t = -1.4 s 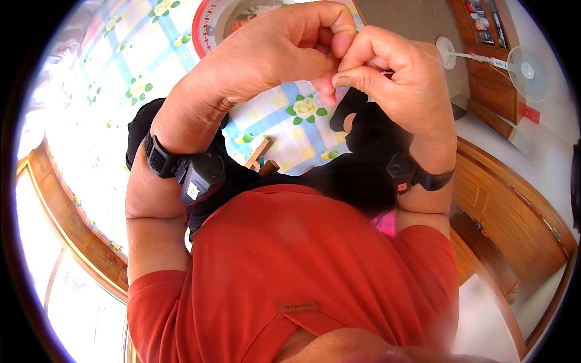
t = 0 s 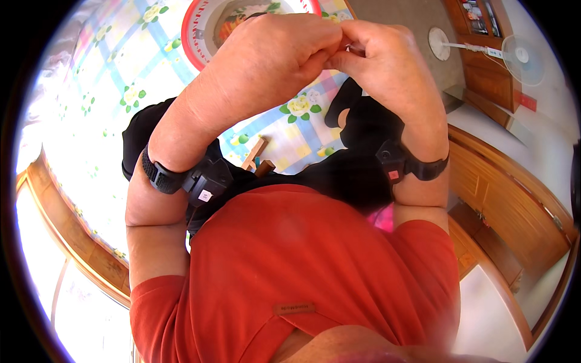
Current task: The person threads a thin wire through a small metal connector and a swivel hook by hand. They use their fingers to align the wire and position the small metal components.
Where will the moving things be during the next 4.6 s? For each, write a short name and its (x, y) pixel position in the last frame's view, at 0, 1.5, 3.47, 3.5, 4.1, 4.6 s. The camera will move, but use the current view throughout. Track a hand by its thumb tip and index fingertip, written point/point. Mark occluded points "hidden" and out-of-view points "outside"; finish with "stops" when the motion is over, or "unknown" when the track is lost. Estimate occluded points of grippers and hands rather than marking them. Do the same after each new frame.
metal key ring with swivel hook: hidden (337, 88) hidden hidden (322, 108) (315, 107)
left hand: (320, 49)/(324, 47) (341, 51)/(354, 38) (326, 64)/(356, 59) (329, 61)/(356, 57) (356, 47)/(362, 45) (330, 64)/(344, 60)
right hand: (336, 56)/(338, 43) (405, 57)/(382, 71) (349, 74)/(313, 87) (349, 72)/(314, 85) (368, 73)/(371, 100) (361, 84)/(368, 103)

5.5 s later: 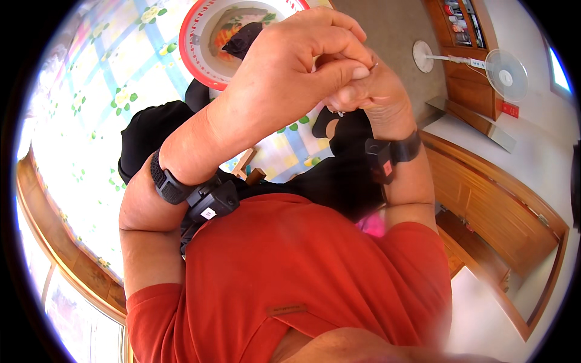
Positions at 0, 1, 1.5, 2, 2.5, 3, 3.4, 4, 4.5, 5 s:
thin flat metal connector pin: (373, 66) (360, 38) (358, 46) (348, 54) (351, 65) (346, 59) (352, 62) (350, 63) (346, 64) (353, 56)
left hand: (353, 61)/(364, 59) (342, 46)/(344, 47) (328, 50)/(342, 45) (321, 56)/(324, 57) (338, 60)/(338, 71) (324, 62)/(322, 65) (338, 61)/(335, 72) (339, 60)/(338, 70) (332, 62)/(325, 69) (339, 57)/(338, 64)
right hand: (342, 90)/(325, 77) (364, 37)/(370, 30) (360, 41)/(363, 38) (346, 51)/(348, 46) (353, 58)/(351, 56) (350, 57)/(348, 53) (356, 61)/(348, 58) (355, 58)/(349, 59) (349, 59)/(345, 58) (355, 61)/(352, 61)

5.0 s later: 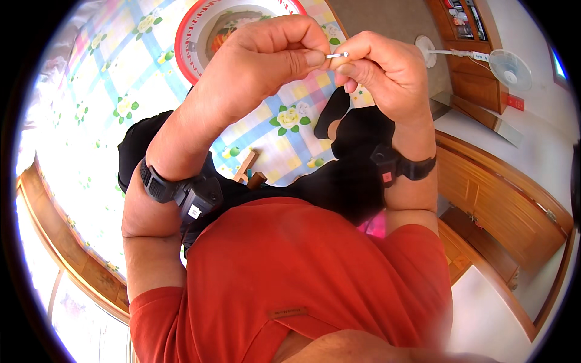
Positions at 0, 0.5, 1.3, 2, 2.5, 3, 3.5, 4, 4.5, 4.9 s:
thin flat metal connector pin: (336, 55) (332, 58) (328, 67) (328, 67) (330, 71) (337, 74) (355, 79) (361, 79) (366, 83) (365, 86)
left hand: (320, 58)/(320, 66) (307, 62)/(309, 66) (310, 70)/(305, 75) (310, 69)/(307, 76) (317, 71)/(316, 80) (323, 70)/(327, 79) (342, 82)/(341, 84) (349, 84)/(348, 87) (350, 87)/(348, 92) (349, 91)/(348, 95)
right hand: (339, 61)/(337, 61) (332, 62)/(333, 61) (333, 68)/(329, 67) (334, 68)/(328, 68) (335, 74)/(331, 74) (345, 72)/(338, 75) (380, 73)/(365, 95) (381, 69)/(368, 96) (380, 83)/(373, 100) (376, 86)/(374, 101)

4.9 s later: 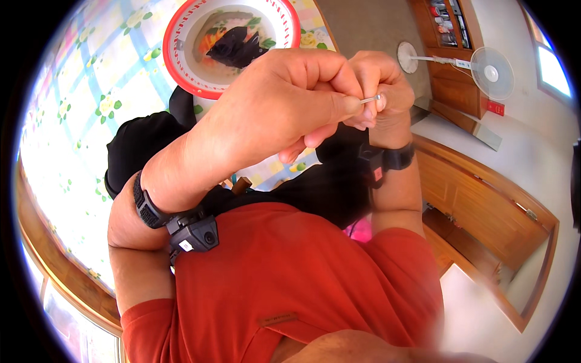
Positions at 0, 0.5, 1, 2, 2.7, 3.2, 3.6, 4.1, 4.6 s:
thin flat metal connector pin: (369, 99) (364, 95) (355, 82) (360, 77) (363, 77) (373, 77) hidden hidden hidden
left hand: (356, 104)/(353, 107) (347, 98)/(346, 109) (341, 87)/(338, 97) (346, 77)/(348, 85) (352, 80)/(349, 91) (357, 83)/(374, 74) (341, 106)/(404, 95) stops
right hand: (381, 100)/(374, 113) (373, 95)/(367, 107) (365, 86)/(359, 99) (376, 69)/(363, 90) (383, 72)/(368, 98) (389, 72)/(378, 99) (398, 92)/(383, 120) (406, 99)/(391, 124) (405, 101)/(387, 124)

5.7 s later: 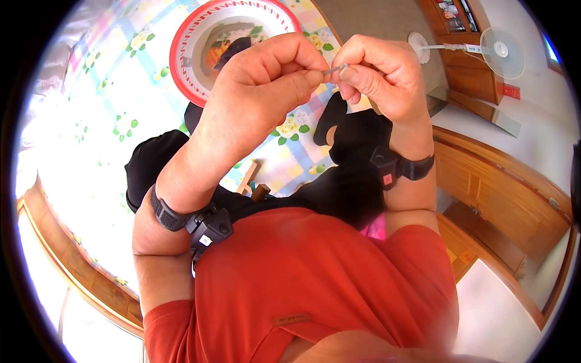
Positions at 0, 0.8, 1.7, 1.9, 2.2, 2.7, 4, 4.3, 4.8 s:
thin flat metal connector pin: (334, 70) (342, 75) (325, 48) (326, 49) (332, 51) (323, 33) (331, 45) (327, 28) hidden
left hand: (316, 75)/(324, 76) (322, 72)/(333, 82) (310, 58)/(318, 59) (312, 57)/(320, 61) (317, 66)/(326, 69) (303, 43)/(314, 43) (315, 53)/(321, 52) (311, 48)/(314, 42) (292, 35)/(298, 21)
right hand: (338, 69)/(337, 75) (366, 73)/(343, 81) (339, 36)/(339, 66) (339, 38)/(339, 66) (346, 37)/(348, 70) (339, 26)/(334, 52) (355, 29)/(342, 43) (334, 22)/(313, 32) (317, 30)/(304, 43)

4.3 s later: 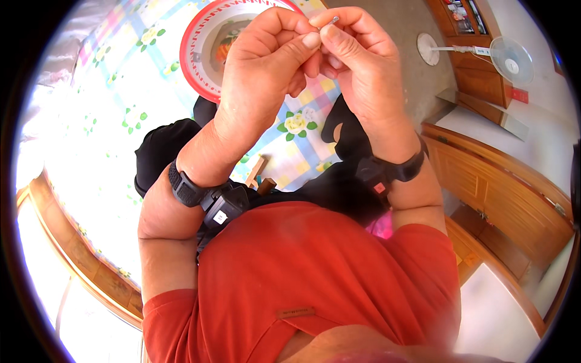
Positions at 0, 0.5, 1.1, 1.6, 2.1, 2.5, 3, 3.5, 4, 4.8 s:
metal key ring with swivel hook: hidden (320, 97) (329, 112) (340, 100) (336, 108) (330, 118) (336, 113) (335, 120) (332, 127) (341, 130)
left hand: (316, 41)/(319, 34) (298, 28)/(303, 14) (319, 50)/(326, 46) (292, 17)/(304, 10) (320, 42)/(330, 30) (333, 59)/(333, 42) (314, 42)/(326, 26) (293, 61)/(316, 46) (291, 65)/(314, 57) (323, 57)/(332, 52)
right hand: (338, 16)/(318, 26) (322, 23)/(309, 36) (334, 47)/(327, 77) (340, 20)/(332, 44) (362, 46)/(370, 60) (378, 52)/(378, 83) (349, 34)/(359, 69) (326, 54)/(348, 74) (314, 59)/(334, 86) (356, 63)/(368, 105)

